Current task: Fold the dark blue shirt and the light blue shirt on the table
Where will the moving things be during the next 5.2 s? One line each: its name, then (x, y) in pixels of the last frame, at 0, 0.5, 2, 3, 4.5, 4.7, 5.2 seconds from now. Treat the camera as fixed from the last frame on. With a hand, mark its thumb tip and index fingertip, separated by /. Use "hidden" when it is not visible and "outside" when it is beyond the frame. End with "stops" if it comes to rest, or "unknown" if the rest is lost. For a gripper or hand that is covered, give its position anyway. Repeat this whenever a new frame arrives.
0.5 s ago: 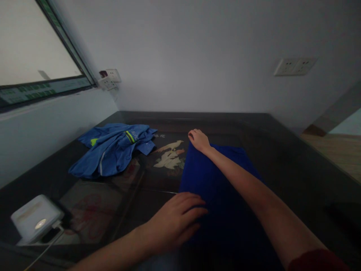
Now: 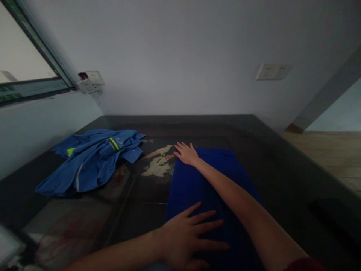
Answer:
dark blue shirt: (208, 197) (208, 197) (208, 197) (208, 197) (208, 197) (208, 197) (216, 207)
left hand: outside/(231, 250) outside/(231, 248) outside (199, 219)/(202, 201) (199, 220)/(203, 202) (199, 214)/(201, 198) (243, 178)/(240, 167)
right hand: (174, 153)/(174, 146) (174, 154)/(174, 146) (228, 158)/(224, 155) outside outside/(298, 269) outside/(295, 268) outside/(302, 265)

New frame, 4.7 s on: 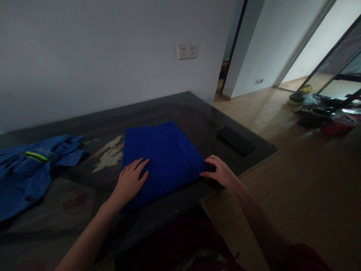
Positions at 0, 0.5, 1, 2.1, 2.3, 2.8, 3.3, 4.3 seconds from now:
left hand: (146, 169)/(148, 159) (177, 135)/(175, 129) unknown
right hand: (199, 174)/(202, 166) (201, 169)/(201, 161) (202, 172)/(202, 159) (199, 174)/(205, 164) (201, 173)/(207, 165) (198, 167)/(203, 158) (200, 161)/(200, 159) (215, 157)/(211, 154)

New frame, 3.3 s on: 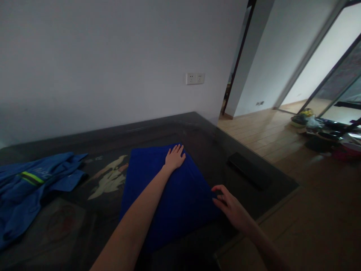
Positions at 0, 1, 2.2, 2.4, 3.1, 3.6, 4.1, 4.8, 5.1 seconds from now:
dark blue shirt: (169, 192) (169, 192) (169, 192) (169, 192) (169, 192) (166, 192) (166, 190) (190, 157) (203, 147)
left hand: (185, 154)/(183, 147) (181, 142)/(184, 136) (147, 161)/(141, 154) (142, 159)/(138, 151) (134, 163)/(132, 166) (135, 159)/(134, 158) (132, 161)/(134, 158) (155, 146)/(154, 143) (172, 136)/(170, 134)
right hand: (213, 198)/(212, 194) (231, 195)/(226, 189) (168, 153)/(172, 146) (174, 144)/(174, 138) (191, 177)/(200, 176) (193, 175)/(193, 170) (190, 180)/(188, 171) (209, 140)/(203, 136) (220, 133)/(215, 130)

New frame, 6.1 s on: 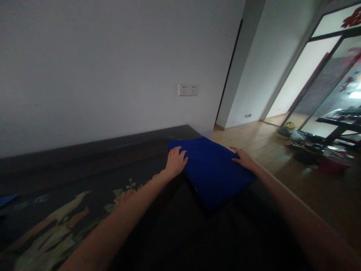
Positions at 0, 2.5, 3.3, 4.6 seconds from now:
light blue shirt with neon stripes: (6, 201) (6, 201) (6, 201) outside
left hand: (187, 158)/(186, 152) (204, 182)/(206, 174) unknown
right hand: (231, 157)/(228, 147) (185, 158)/(184, 156) outside outside

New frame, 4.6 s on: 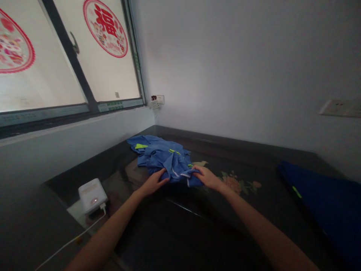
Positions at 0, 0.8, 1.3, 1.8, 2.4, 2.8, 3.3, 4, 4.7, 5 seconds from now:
light blue shirt with neon stripes: (166, 160) (211, 163) (237, 175) (219, 193) (216, 201) (214, 199) (231, 181) (216, 191) (230, 206) (224, 208)
left hand: (168, 178)/(169, 171) (201, 160)/(205, 148) (222, 172)/(220, 169) (218, 170)/(218, 163) (202, 183)/(202, 178) (203, 169)/(202, 171) (210, 166)/(214, 164) (206, 193)/(212, 186) outside (224, 178)/(224, 181)
right hand: (192, 173)/(192, 175) (298, 177)/(295, 176) outside (336, 192)/(332, 185) (280, 193)/(277, 185) (268, 203)/(259, 188) (344, 192)/(340, 185) (324, 220)/(303, 203) (327, 190)/(313, 184) (277, 226)/(270, 233)

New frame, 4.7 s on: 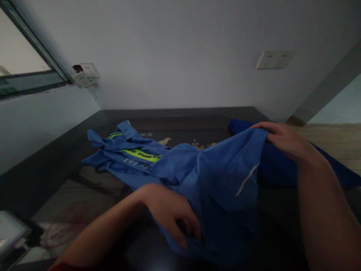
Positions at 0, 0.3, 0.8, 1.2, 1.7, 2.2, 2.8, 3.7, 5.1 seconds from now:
light blue shirt with neon stripes: (180, 179) (169, 187) (164, 188) (167, 191) (165, 191) (167, 190) (166, 182) (186, 204) outside
left hand: (181, 247)/(194, 247) (174, 153)/(177, 155) (177, 159)/(182, 153) (162, 169)/(171, 155) (184, 172)/(186, 173) (189, 148)/(196, 157) (212, 193)/(209, 191) (172, 188)/(174, 154) unknown
right hand: (256, 135)/(248, 133) (210, 192)/(200, 205) (201, 233)/(176, 259) (196, 166)/(199, 162) (201, 162)/(204, 164) (204, 172)/(211, 173) (197, 160)/(186, 153) (247, 134)/(256, 135) unknown

